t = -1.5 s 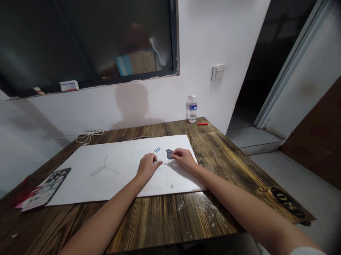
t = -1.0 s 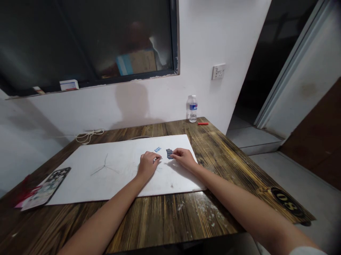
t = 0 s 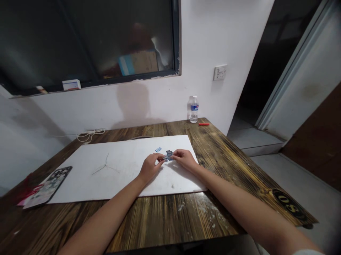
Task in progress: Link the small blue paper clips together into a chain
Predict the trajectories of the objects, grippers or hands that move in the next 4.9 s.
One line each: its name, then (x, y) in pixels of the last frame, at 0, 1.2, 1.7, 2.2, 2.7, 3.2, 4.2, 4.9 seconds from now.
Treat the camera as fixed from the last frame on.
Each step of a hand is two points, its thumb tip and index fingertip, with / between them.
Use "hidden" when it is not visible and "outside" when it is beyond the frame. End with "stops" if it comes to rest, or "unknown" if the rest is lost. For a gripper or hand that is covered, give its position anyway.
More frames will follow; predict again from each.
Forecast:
small blue paper clip strip: hidden hidden hidden hidden (158, 157) (157, 156) (166, 161) (167, 163)
left hand: (164, 161)/(164, 158) (163, 159)/(162, 154) (158, 159)/(158, 155) (158, 159)/(160, 160) (156, 158)/(160, 155) (155, 159)/(159, 155) (165, 161)/(163, 162) (166, 162)/(162, 166)

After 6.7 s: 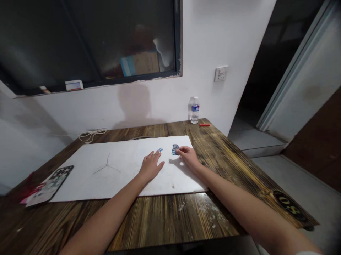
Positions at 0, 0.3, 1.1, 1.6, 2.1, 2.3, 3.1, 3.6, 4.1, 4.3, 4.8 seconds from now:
small blue paper clip strip: (160, 150) (160, 151) (160, 152) (163, 157) (164, 162) (164, 162) (163, 160) (164, 163) stops
left hand: (163, 162)/(162, 154) (163, 162)/(162, 154) (162, 162)/(162, 155) (162, 162)/(163, 162) (166, 165)/(164, 160) (166, 164)/(164, 160) (162, 161)/(163, 159) (165, 165)/(162, 162) stops

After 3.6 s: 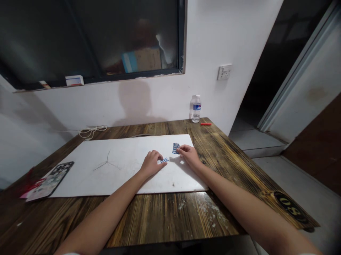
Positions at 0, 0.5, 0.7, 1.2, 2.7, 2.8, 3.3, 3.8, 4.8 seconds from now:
bunch of blue paper clips: (176, 148) (175, 148) (175, 149) (175, 149) (170, 155) (169, 155) (168, 158) (169, 156) (171, 153)
left hand: (166, 163)/(162, 160) (164, 162)/(165, 160) (164, 163)/(165, 160) (164, 164)/(164, 161) (165, 159)/(163, 162) (166, 159)/(163, 162) (166, 161)/(164, 164) (162, 154)/(162, 154) (161, 158)/(162, 155)
right hand: (176, 149)/(178, 151) (176, 149)/(178, 151) (176, 149)/(178, 151) (176, 149)/(177, 151) (171, 156)/(172, 157) (171, 157)/(172, 158) (169, 161)/(170, 161) (171, 158)/(171, 159) (172, 155)/(174, 156)

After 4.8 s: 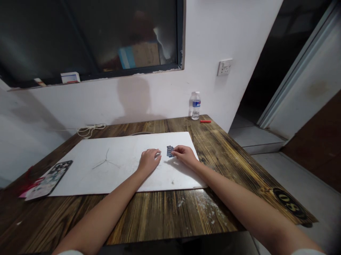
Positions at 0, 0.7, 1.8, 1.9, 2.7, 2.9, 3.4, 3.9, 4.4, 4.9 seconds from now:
left hand: (160, 156)/(161, 153) (163, 158)/(163, 154) (164, 159)/(165, 159) (163, 159)/(164, 160) (163, 160)/(165, 160) (163, 161)/(165, 160) (164, 160)/(166, 158) (163, 161)/(165, 160) unknown

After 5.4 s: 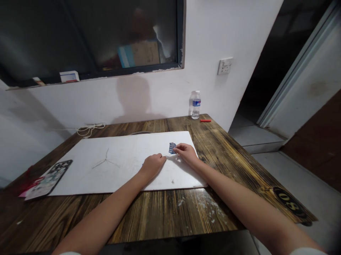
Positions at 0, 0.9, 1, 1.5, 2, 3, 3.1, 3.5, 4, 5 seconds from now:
bunch of blue paper clips: (172, 148) (172, 148) (172, 148) (173, 147) (168, 153) (167, 154) (166, 154) (167, 155) (168, 154) (169, 152)
small blue paper clip strip: hidden (163, 153) (162, 153) (160, 150) (168, 160) (167, 158) hidden hidden hidden hidden
left hand: (163, 160)/(163, 162) (163, 155)/(165, 150) (162, 154)/(163, 152) (160, 150)/(159, 151) (168, 161)/(167, 161) (167, 160)/(163, 161) (167, 160)/(162, 162) (167, 158)/(161, 161) (164, 154)/(162, 154) (162, 157)/(165, 152)
right hand: (173, 149)/(175, 150) (173, 149)/(175, 150) (173, 149)/(175, 150) (174, 147)/(177, 149) (170, 154)/(171, 155) (169, 156)/(169, 157) (169, 157)/(169, 158) (169, 157)/(169, 157) (169, 155)/(170, 157) (171, 153)/(171, 154)

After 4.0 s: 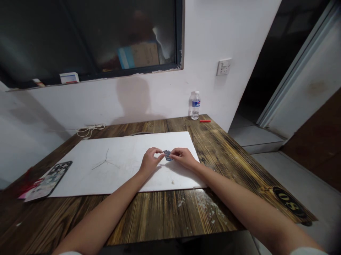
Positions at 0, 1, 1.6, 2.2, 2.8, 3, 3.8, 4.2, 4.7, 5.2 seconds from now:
bunch of blue paper clips: (168, 155) (169, 153) (170, 151) (172, 148) stops
left hand: (164, 154)/(162, 154) (162, 158)/(164, 153) (162, 158)/(160, 151) (164, 159)/(165, 160) (164, 160)/(166, 159) (163, 160)/(166, 159) (164, 160)/(165, 161) stops
right hand: (169, 156)/(170, 157) (170, 153)/(171, 155) (171, 152)/(172, 154) (173, 149)/(174, 151) (176, 146)/(177, 148) stops

